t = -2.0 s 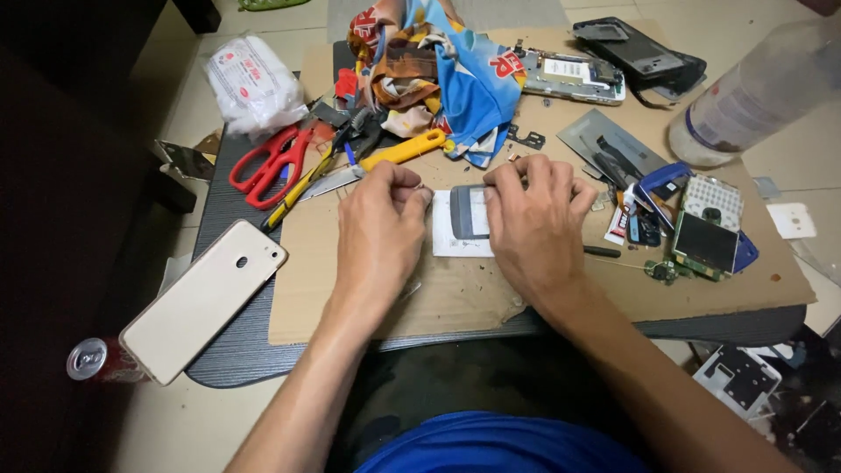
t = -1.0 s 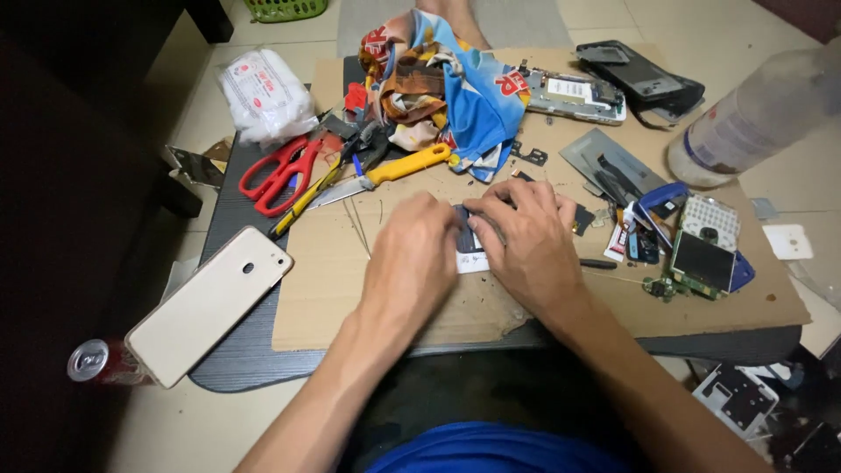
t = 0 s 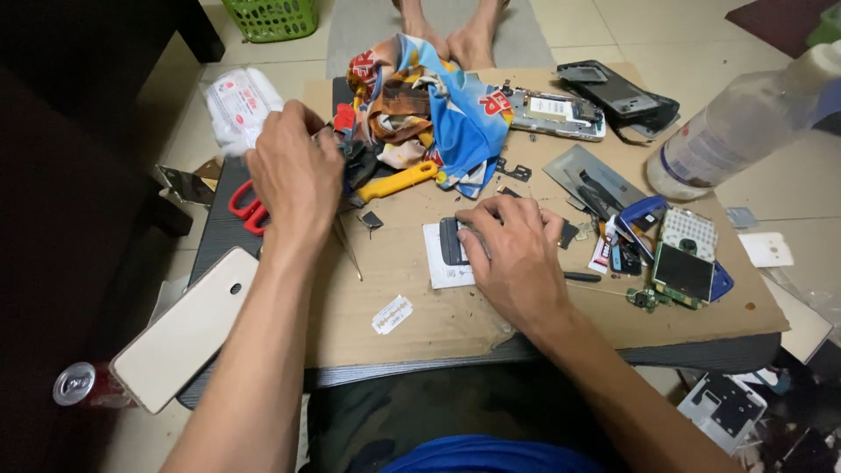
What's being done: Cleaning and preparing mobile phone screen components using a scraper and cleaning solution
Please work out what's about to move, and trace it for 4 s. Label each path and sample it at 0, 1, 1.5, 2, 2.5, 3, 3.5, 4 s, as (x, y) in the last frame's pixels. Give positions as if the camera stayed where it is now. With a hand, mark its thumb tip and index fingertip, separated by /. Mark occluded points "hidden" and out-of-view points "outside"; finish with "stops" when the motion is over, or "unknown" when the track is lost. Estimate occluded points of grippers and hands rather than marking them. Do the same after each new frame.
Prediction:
small black scraper piece: (325, 129) hidden hidden hidden (432, 221) (445, 250) hidden hidden
left hand: (321, 136)/(318, 131) (446, 259)/(456, 257) (435, 229)/(441, 210) (449, 232)/(455, 234) (429, 226)/(432, 227) (440, 239)/(433, 234) (441, 231)/(448, 230) (453, 254)/(454, 248)
right hand: (462, 231)/(458, 218) (461, 230)/(462, 220) (481, 224)/(462, 215) stops

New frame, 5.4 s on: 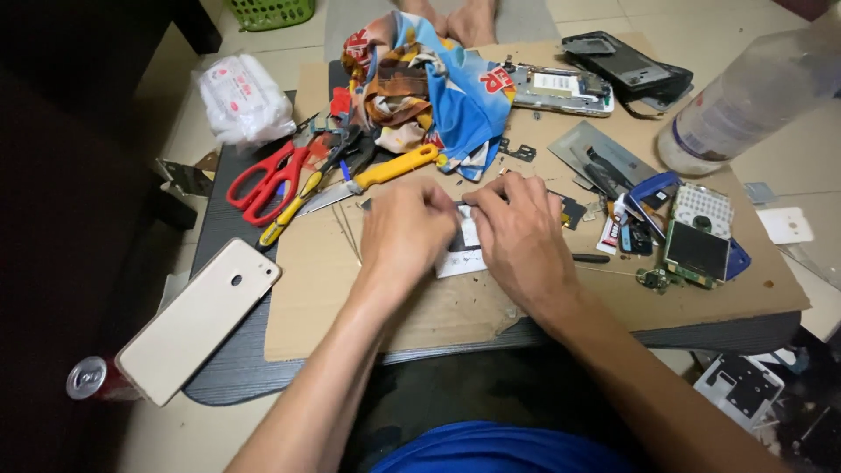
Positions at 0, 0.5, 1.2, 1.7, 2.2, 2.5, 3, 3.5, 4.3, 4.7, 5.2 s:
left hand: (444, 220)/(457, 220) (462, 239)/(464, 241) (443, 228)/(450, 226) (440, 231)/(443, 230) (439, 231)/(442, 229) (437, 233)/(443, 229) (440, 233)/(446, 230) (447, 219)/(453, 218) (452, 219)/(458, 224) (453, 207)/(459, 212) (453, 219)/(456, 225)
right hand: (473, 204)/(464, 197) (474, 201)/(465, 198) (476, 202)/(464, 188) (467, 240)/(463, 231) (467, 239)/(472, 243) (488, 218)/(482, 229) (503, 181)/(496, 196) (483, 197)/(480, 194) stops

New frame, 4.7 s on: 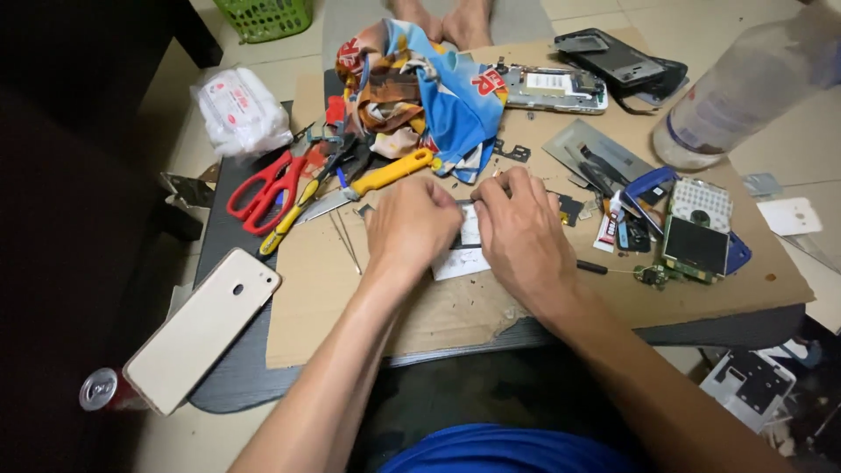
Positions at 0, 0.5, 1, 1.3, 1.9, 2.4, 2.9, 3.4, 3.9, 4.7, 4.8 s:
yellow-handled knife: (364, 184) (364, 184) (364, 184) (364, 184) (364, 184) (376, 176) (386, 179) (390, 129) (374, 176) (386, 135) (385, 135)
left hand: (449, 212)/(455, 217) (449, 224)/(452, 230) (449, 212)/(455, 217) (447, 237)/(453, 238) (388, 230)/(403, 215) (375, 192)/(369, 178) (386, 189)/(380, 173) (381, 133)/(389, 114) (352, 176)/(352, 160) (430, 173)/(441, 196) (431, 169)/(441, 198)
right hand: (477, 199)/(474, 198) (478, 200)/(474, 196) (477, 199)/(473, 200) (480, 199)/(475, 199) (465, 207)/(467, 196) (465, 211)/(465, 207) (476, 203)/(474, 201) (466, 217)/(465, 195) (454, 218)/(453, 211) (473, 206)/(472, 199) (474, 206)/(471, 200)

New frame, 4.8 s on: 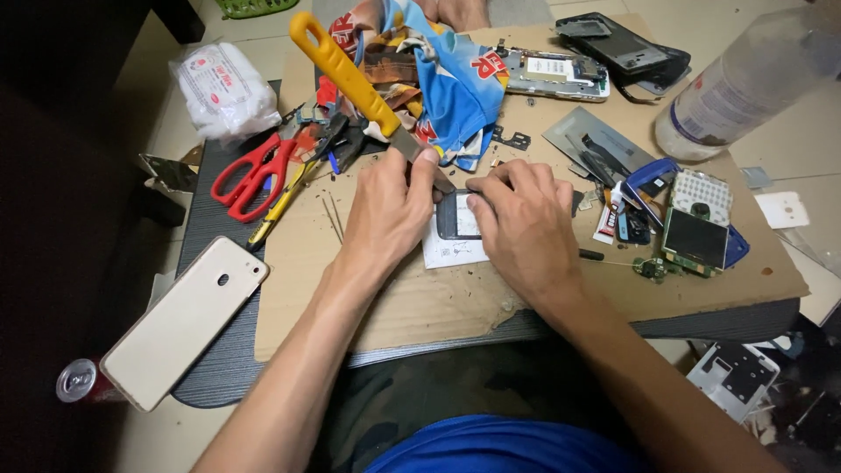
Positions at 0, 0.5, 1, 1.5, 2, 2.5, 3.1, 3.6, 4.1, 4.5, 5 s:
yellow-handled knife: (381, 114) (391, 110) (396, 103) (396, 114) (379, 120) (370, 127) (368, 123) (371, 121) (368, 122) (372, 118) (377, 116)
left hand: (429, 152)/(439, 183) (432, 148)/(440, 179) (433, 148)/(438, 176) (435, 161)/(439, 193) (419, 158)/(432, 190) (414, 172)/(423, 197) (416, 166)/(421, 187) (428, 181)/(425, 195) (425, 182)/(423, 197) (425, 182)/(426, 197) (432, 184)/(424, 200)

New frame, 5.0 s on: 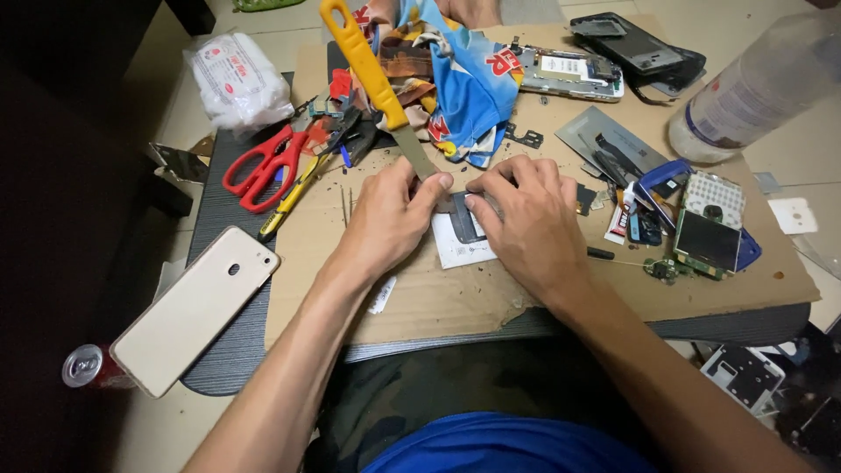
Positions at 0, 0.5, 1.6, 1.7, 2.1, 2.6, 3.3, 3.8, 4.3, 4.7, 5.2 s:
yellow-handled knife: (390, 109) (381, 110) (402, 106) (407, 107) (412, 110) (398, 107) (410, 113) (424, 117) (411, 116) (395, 116) (410, 122)
left hand: (443, 178)/(435, 195) (434, 175)/(430, 187) (445, 185)/(434, 200) (449, 187)/(436, 205) (449, 193)/(436, 210) (439, 185)/(438, 198) (449, 194)/(444, 209) (452, 203)/(445, 217) (444, 198)/(438, 213) (444, 193)/(439, 207) (443, 207)/(437, 222)

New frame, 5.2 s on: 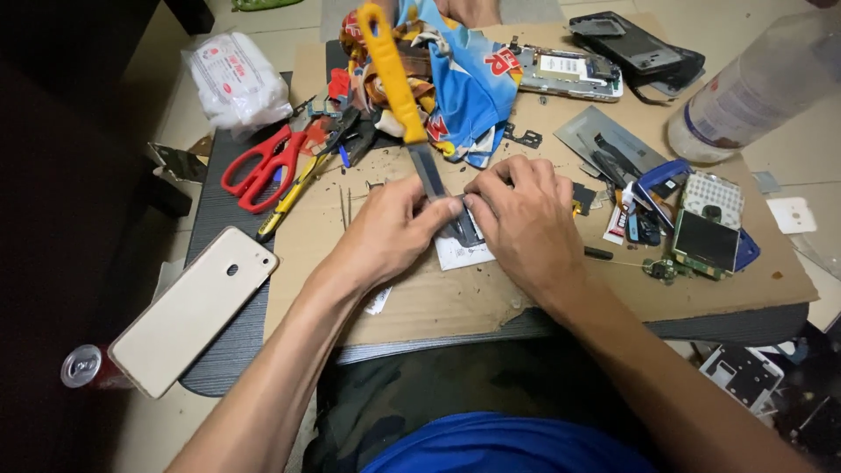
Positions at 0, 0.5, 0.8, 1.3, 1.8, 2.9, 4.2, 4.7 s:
yellow-handled knife: (410, 122) (388, 119) (395, 123) (389, 125) (394, 125) (393, 127) (395, 135) (375, 146)
left hand: (443, 207)/(437, 222) (441, 192)/(435, 208) (442, 200)/(435, 218) (443, 199)/(439, 214) (444, 198)/(441, 215) (444, 204)/(438, 218) (446, 210)/(439, 222) (439, 194)/(445, 190)

